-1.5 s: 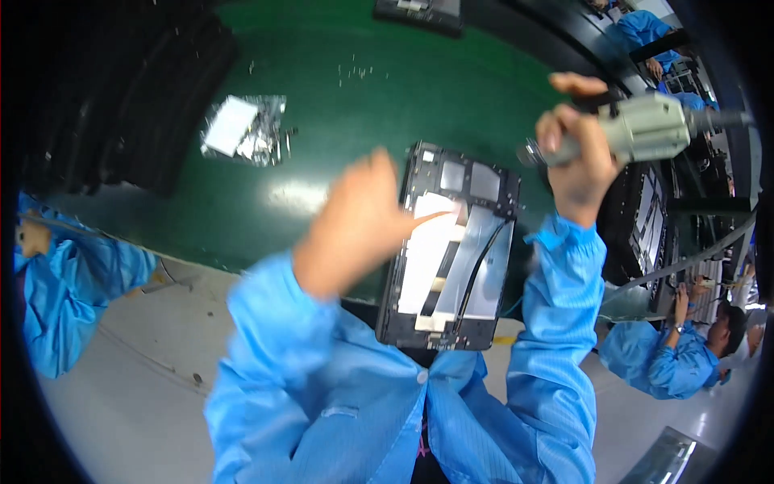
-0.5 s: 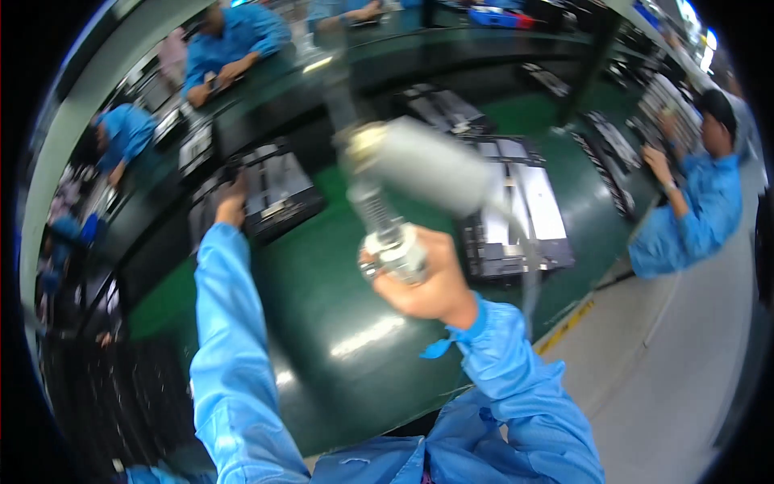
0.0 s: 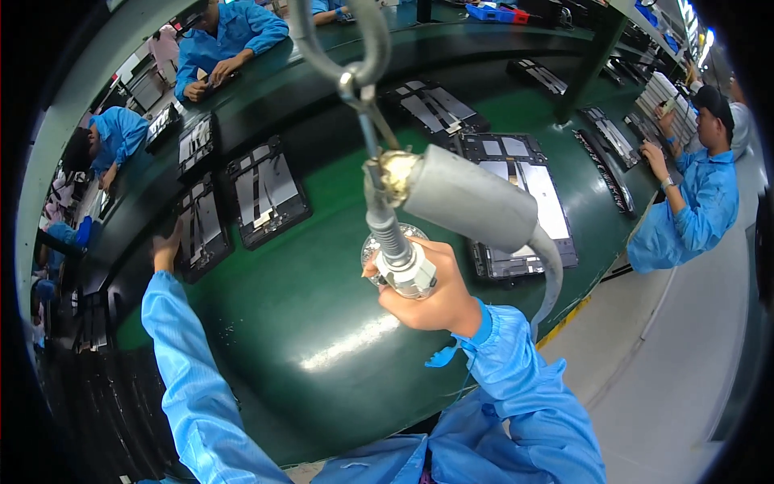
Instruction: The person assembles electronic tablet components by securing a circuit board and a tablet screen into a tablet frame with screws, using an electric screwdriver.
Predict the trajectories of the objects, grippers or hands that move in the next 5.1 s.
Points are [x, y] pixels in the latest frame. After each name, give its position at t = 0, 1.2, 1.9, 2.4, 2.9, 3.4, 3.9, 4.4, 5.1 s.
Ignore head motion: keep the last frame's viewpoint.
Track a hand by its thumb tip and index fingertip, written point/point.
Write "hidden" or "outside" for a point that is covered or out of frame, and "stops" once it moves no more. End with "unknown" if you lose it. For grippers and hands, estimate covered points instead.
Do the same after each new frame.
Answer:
pale green electric screwdriver: [402, 264] [425, 228] [424, 240] [430, 228] [436, 186] [447, 182] [446, 184] [446, 182] [308, 261]
black tablet frame with silver panel: hidden [248, 322] [336, 368] stops
small thin circuit board: hidden hidden hidden [230, 364] [222, 315] [218, 312] [225, 311] [228, 307] [264, 317]
left hand: [189, 213]/[170, 226] [220, 324]/[222, 320] [239, 381]/[232, 377] [220, 363]/[215, 356] [224, 325]/[219, 311] [227, 322]/[221, 311] [229, 321]/[222, 309] [229, 320]/[223, 308] [258, 327]/[260, 317]
right hand: [392, 287]/[377, 267] [393, 258]/[378, 235] [392, 270]/[377, 246] [392, 255]/[380, 237] [403, 214]/[391, 198] [411, 203]/[403, 186] [412, 205]/[403, 194] [412, 204]/[403, 192] [289, 276]/[280, 270]

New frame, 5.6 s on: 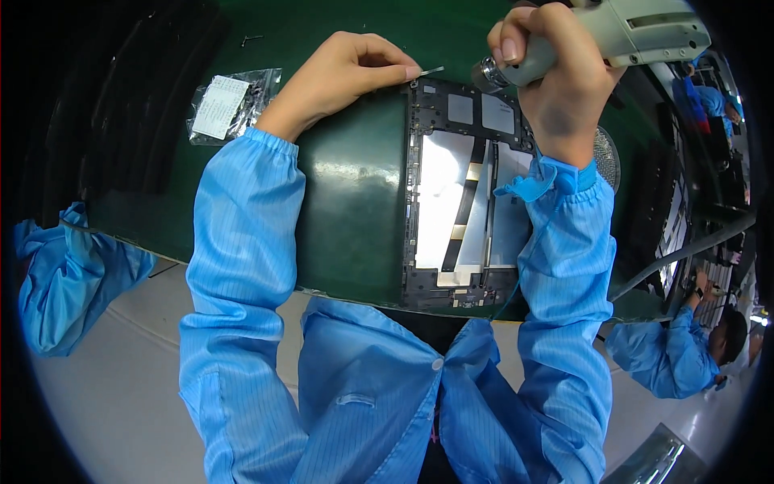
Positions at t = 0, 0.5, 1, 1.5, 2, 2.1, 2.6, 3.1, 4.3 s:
pale green electric screwdriver: [611, 34] [547, 19] [518, 8] [517, 15] [509, 10] [507, 9] [503, 8] [501, 7] outside
left hand: [408, 75]/[408, 73] [419, 77]/[415, 72] [424, 72]/[429, 70] [425, 73]/[431, 69] [424, 72]/[429, 68] [422, 71]/[428, 68] [422, 72]/[425, 67] [419, 72]/[423, 68] [415, 53]/[417, 56]
right hand: [531, 8]/outside outside outside outside outside outside outside outside outside

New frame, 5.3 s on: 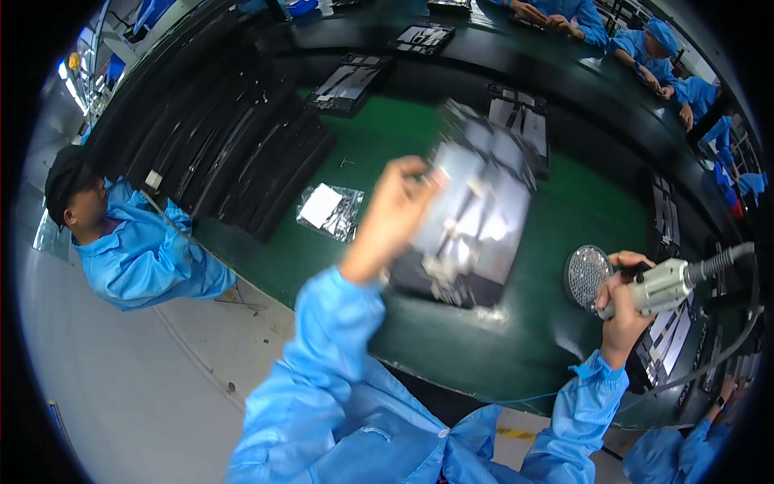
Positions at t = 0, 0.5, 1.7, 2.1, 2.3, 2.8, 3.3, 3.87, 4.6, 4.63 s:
pale green electric screwdriver: [656, 288] [651, 307] [662, 269] [654, 273] [666, 277] [659, 250] [655, 254] [664, 263] stops
black tablet frame with silver panel: [468, 208] [409, 97] [342, 97] hidden hidden hidden hidden hidden hidden hidden
black tablet frame with silver panel: [348, 82] [348, 82] [498, 268] [479, 302] stops
small thin circuit board: hidden hidden hidden hidden hidden [352, 219] [440, 173] [446, 175] stops
left hand: [441, 180]/[423, 172] [390, 76]/[379, 85] [480, 226]/[470, 230] [457, 276]/[438, 265] [376, 251]/[365, 239] [348, 224]/[347, 220] [434, 177]/[434, 168] [438, 181]/[438, 171] stops
right hand: [616, 284]/[627, 259] [610, 295]/[623, 274] [622, 265]/[629, 242] [615, 267]/[621, 243] [628, 271]/[636, 246] [625, 247]/[629, 228] [620, 248]/[623, 226] [630, 254]/[636, 238] [633, 247]/[640, 233] [633, 247]/[640, 233]

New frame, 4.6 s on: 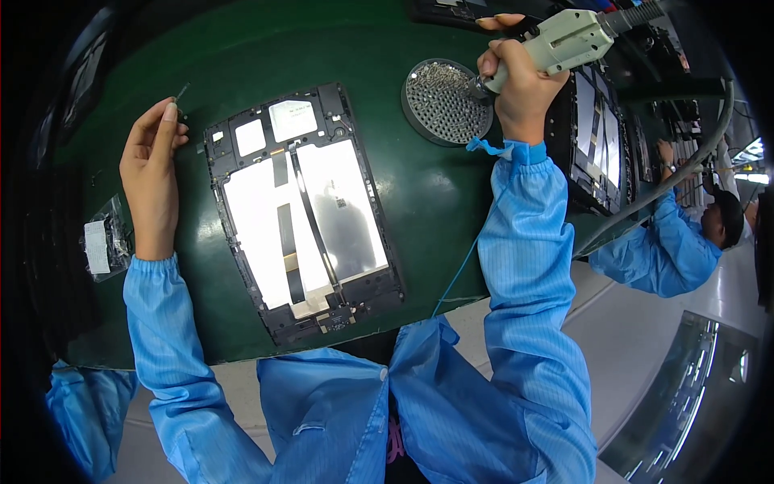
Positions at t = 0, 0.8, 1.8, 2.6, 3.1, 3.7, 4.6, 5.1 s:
pale green electric screwdriver: [559, 46] [551, 42] [207, 7] [190, 37] [189, 38] [186, 46] [178, 49] outside
small thin circuit board: [183, 92] [184, 100] [234, 109] [220, 121] [222, 118] [221, 118] hidden hidden
left hand: [170, 112]/[173, 100] [173, 116]/[177, 104] [219, 120]/[226, 110] [213, 121]/[220, 119] [211, 121]/[220, 113] [208, 121]/[219, 112] [211, 118]/[220, 112] [311, 213]/[235, 226]
right hand: [500, 40]/[503, 20] [491, 38]/[493, 20] [153, 44]/[145, 23] [152, 62]/[143, 42] [152, 58]/[147, 39] [146, 55]/[144, 39] [143, 66]/[141, 60] [404, 3]/outside

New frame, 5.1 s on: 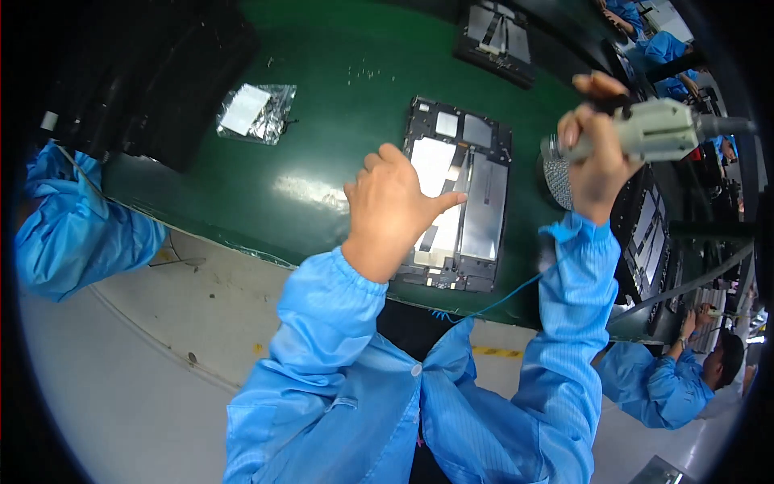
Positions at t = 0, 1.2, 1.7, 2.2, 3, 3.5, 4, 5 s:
pale green electric screwdriver: [641, 131] [640, 211] [599, 125] [596, 133] [641, 172] [649, 166] [645, 160] [640, 159]
black tablet frame with silver panel: [455, 196] outside hidden hidden hidden hidden hidden hidden
black tablet frame with silver panel: hidden outside [464, 18] [408, 93] [447, 199] stops
small thin circuit board: hidden hidden hidden hidden hidden [296, 86] [377, 58] [381, 68]
left hand: [454, 195]/[389, 172] outside [516, 25]/[486, 19] [388, 51]/[376, 59] [301, 129]/[296, 117] [294, 100]/[291, 94] [382, 67]/[378, 61] [376, 68]/[374, 61]
right hand: [585, 108]/[592, 76] [600, 188]/[612, 163] [592, 157]/[604, 145] [579, 151]/[604, 135] [599, 165]/[607, 138] [609, 158]/[615, 135] [607, 146]/[614, 128] [605, 145]/[610, 130]

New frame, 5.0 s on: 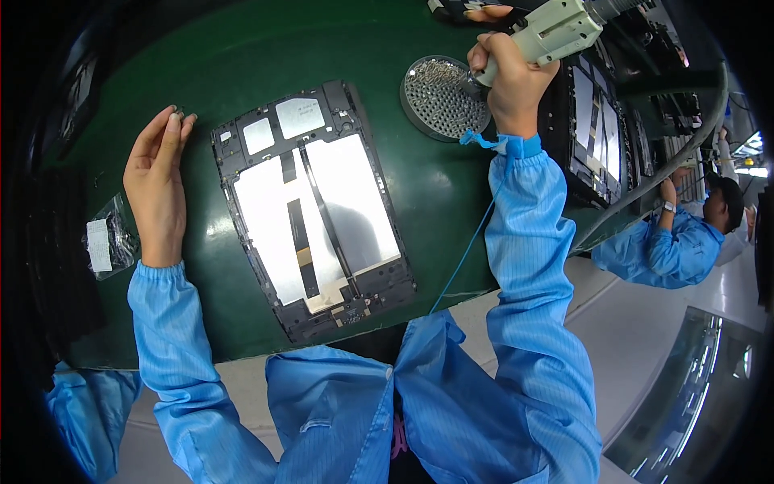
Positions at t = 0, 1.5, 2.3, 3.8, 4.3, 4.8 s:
pale green electric screwdriver: [551, 34] [221, 7] [211, 29] [205, 34] [192, 46] [197, 76]
small thin circuit board: [179, 113] [242, 112] [231, 117] [227, 117] [224, 119] hidden
left hand: [170, 121]/[172, 109] [227, 121]/[231, 117] [217, 119]/[230, 114] stops
right hand: [492, 34]/[492, 11] [168, 45]/[154, 20] [165, 56]/[160, 33] [168, 54]/[160, 35] [157, 63]/[152, 49] [155, 68]/[150, 66]

